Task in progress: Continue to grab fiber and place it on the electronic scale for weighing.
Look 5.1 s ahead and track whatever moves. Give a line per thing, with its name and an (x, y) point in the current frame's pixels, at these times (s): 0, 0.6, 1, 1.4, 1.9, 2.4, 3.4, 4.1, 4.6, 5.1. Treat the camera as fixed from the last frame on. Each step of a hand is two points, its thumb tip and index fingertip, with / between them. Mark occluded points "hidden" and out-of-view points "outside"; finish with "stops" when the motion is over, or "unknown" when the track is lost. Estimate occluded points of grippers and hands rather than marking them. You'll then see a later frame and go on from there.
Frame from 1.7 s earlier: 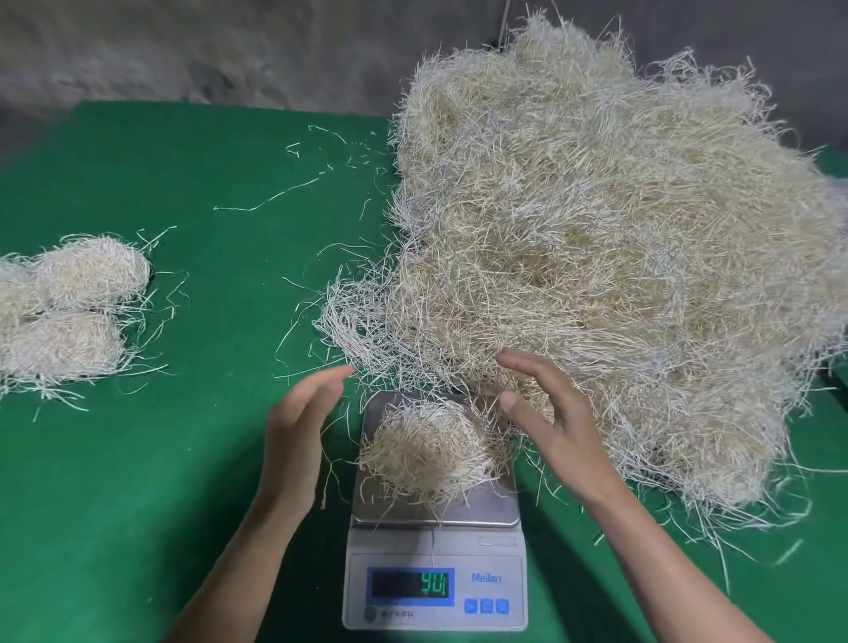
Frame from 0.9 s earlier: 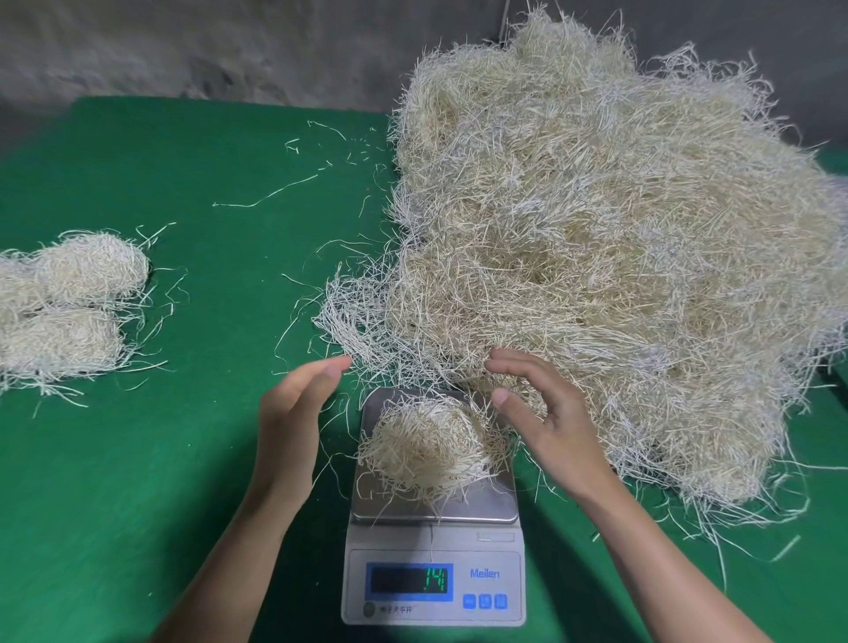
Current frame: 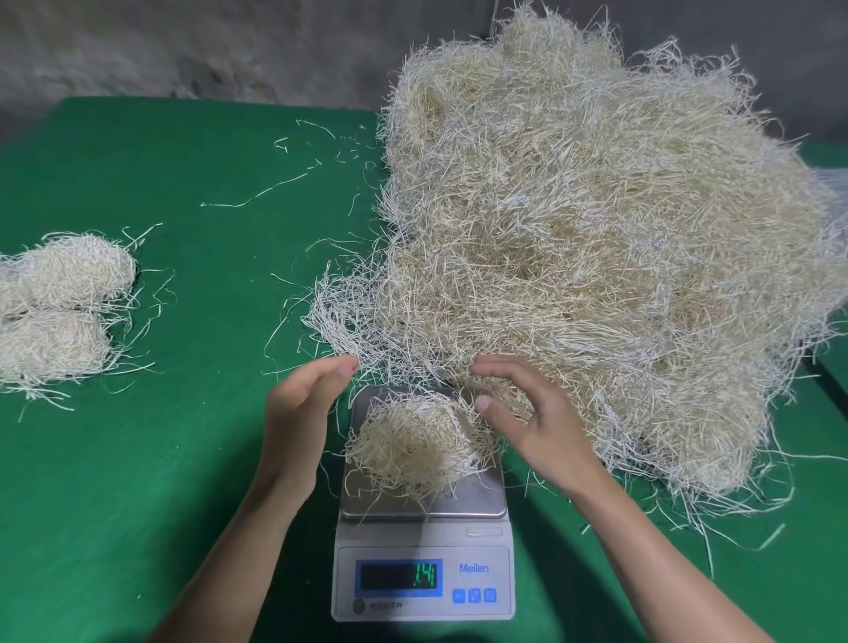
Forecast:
handful of pale straw fiber: hidden hidden hidden hidden (496, 167) (498, 133) (412, 123) (424, 149) (453, 169) (469, 174)
left hand: (353, 368)/(362, 350) (357, 370)/(369, 355) (376, 351)/(383, 348) (424, 298)/(432, 292) (532, 216)/(468, 122) (509, 99)/(499, 108) (412, 75)/(396, 59) (404, 111)/(423, 113) (430, 102)/(428, 123) (434, 211)/(414, 217)
right hand: (468, 398)/(466, 364) (437, 422)/(439, 356) (469, 410)/(459, 361) (535, 254)/(549, 197) (526, 174)/(517, 129) (515, 130)/(524, 119) (435, 235)/(435, 164) (480, 191)/(466, 173) (587, 151)/(583, 136) (576, 141)/(584, 123)

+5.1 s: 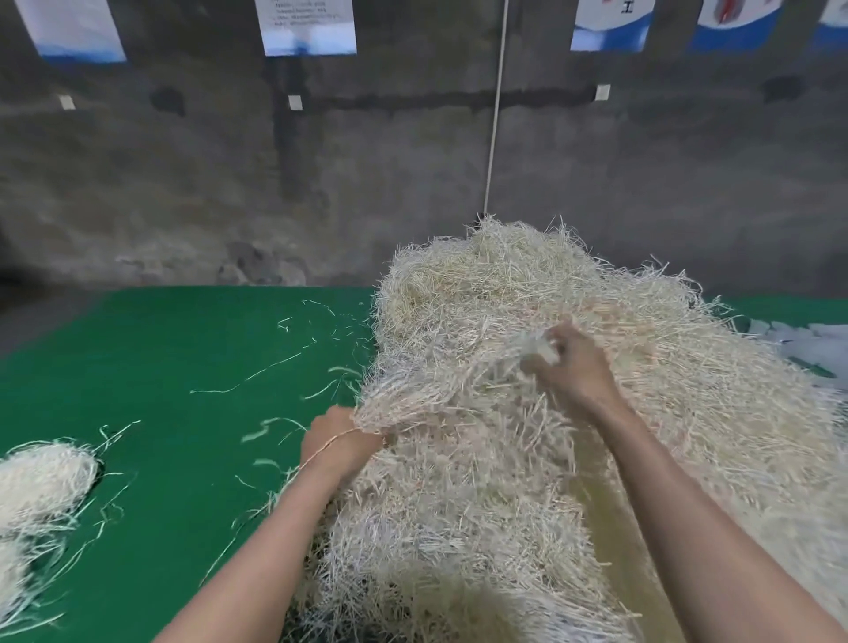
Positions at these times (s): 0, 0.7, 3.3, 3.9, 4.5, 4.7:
handful of pale straw fiber: (417, 395) (396, 336) (269, 550) outside outside outside
left hand: (386, 428)/(362, 439) (390, 299)/(394, 302) (183, 491)/(241, 456) (256, 553)/(309, 606) outside outside
right hand: (523, 363)/(529, 344) (463, 452)/(462, 445) (237, 470)/(305, 444) outside outside outside

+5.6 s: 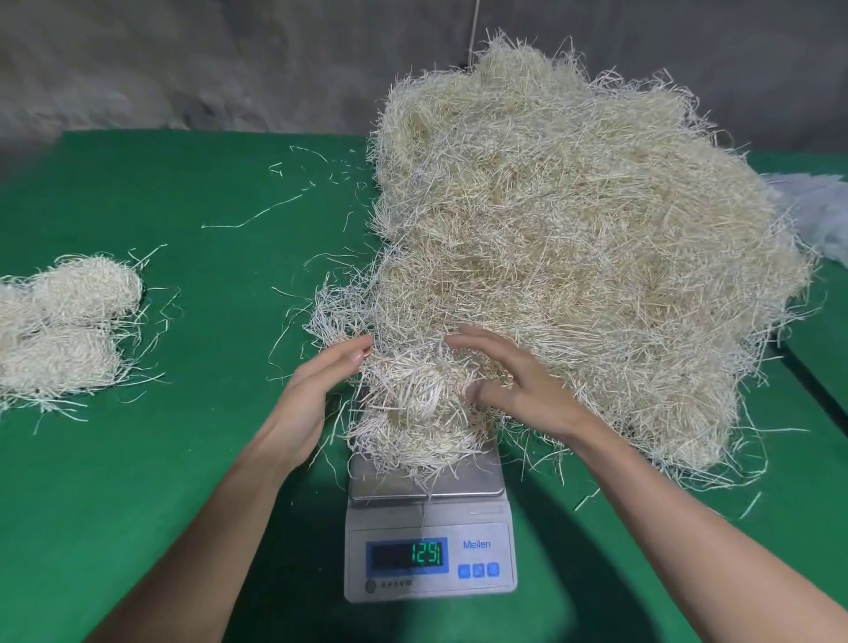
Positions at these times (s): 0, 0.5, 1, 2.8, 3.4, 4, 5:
bundle of pale straw fiber: (419, 418) (419, 418) (419, 418) (421, 247) (450, 235) (416, 170) (436, 176)
left hand: (368, 360)/(383, 336) (313, 324)/(340, 305) (297, 322)/(328, 306) (419, 236)/(418, 234) (459, 223)/(428, 227) (424, 189)/(422, 193) (429, 183)/(413, 189)
right hand: (462, 392)/(440, 335) (472, 354)/(453, 312) (465, 363)/(452, 311) (495, 236)/(500, 217) (461, 218)/(452, 201) (434, 233)/(436, 227) (472, 269)/(487, 287)

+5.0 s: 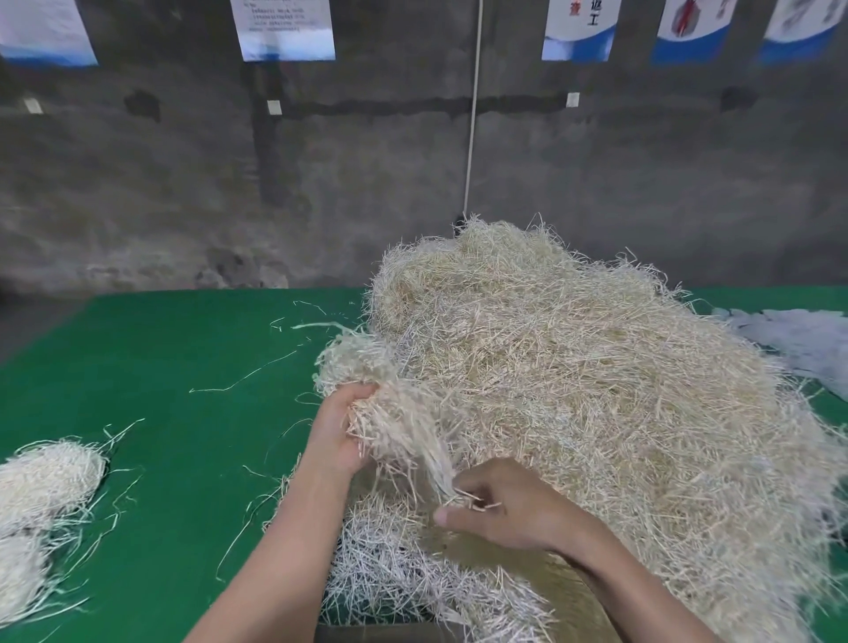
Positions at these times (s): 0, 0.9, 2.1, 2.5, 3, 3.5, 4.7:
bundle of pale straw fiber: (382, 404) (401, 396) (355, 350) (361, 292) (395, 347) (394, 317) (335, 247)
left hand: (385, 392)/(375, 391) (429, 382)/(402, 374) (388, 339)/(314, 332) (386, 299)/(322, 270) (416, 325)/(408, 317) (418, 312)/(422, 300) (356, 225)/(345, 226)
right hand: (429, 505)/(452, 519) (428, 400)/(418, 378) (410, 455)/(409, 463) (430, 435)/(439, 426) (470, 353)/(461, 348) (415, 468)/(418, 458) (494, 406)/(476, 368)

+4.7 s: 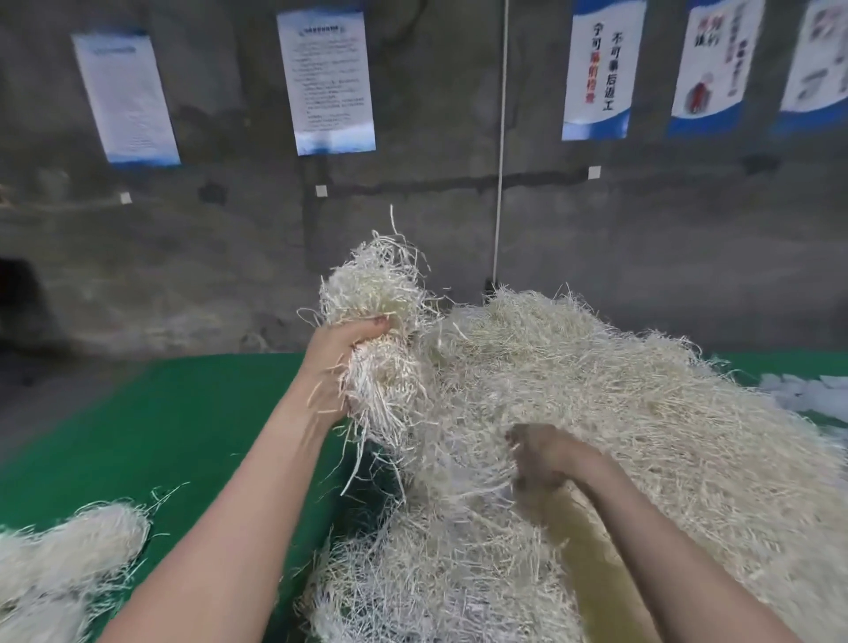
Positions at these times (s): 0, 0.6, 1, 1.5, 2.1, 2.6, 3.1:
bundle of pale straw fiber: (379, 338) (424, 411) (425, 295) (449, 336) (453, 394) (456, 419) (448, 443)
left hand: (395, 313)/(386, 313) (395, 461)/(399, 403) (415, 304)/(426, 283) (434, 371)/(427, 354) (447, 353)/(422, 327) (427, 410)/(421, 386) (413, 437)/(415, 404)
right hand: (527, 481)/(507, 440) (477, 389)/(468, 385) (507, 482)/(503, 493) (493, 313)/(491, 270) (446, 329)/(484, 330) (475, 399)/(480, 376) (438, 423)/(475, 389)

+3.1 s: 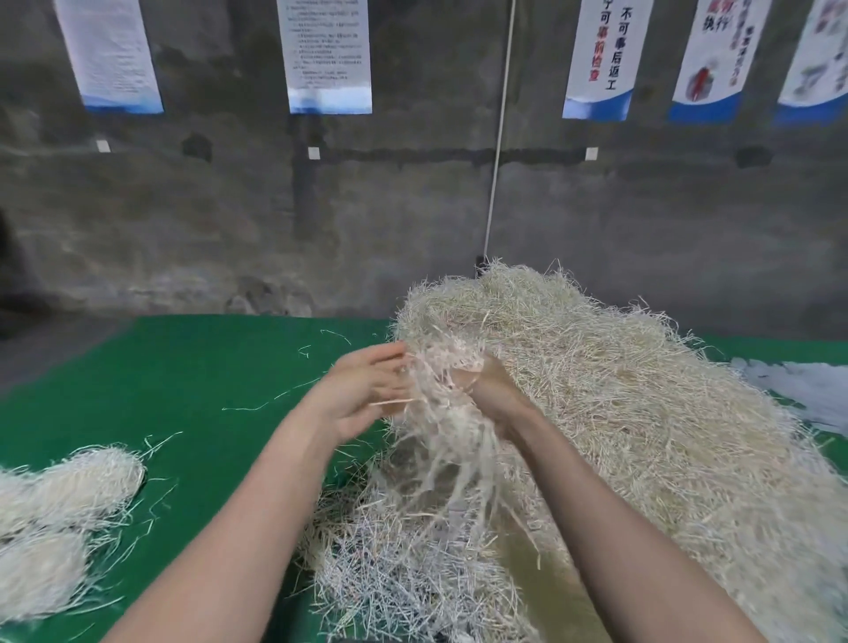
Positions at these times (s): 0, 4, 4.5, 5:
bundle of pale straw fiber: (444, 395) (418, 466) (428, 460) (386, 508)
left hand: (414, 386)/(416, 357) (410, 412)/(421, 430) unknown
right hand: (436, 377)/(469, 349) (399, 424)/(405, 373) (449, 421)/(448, 409) (384, 441)/(403, 404)

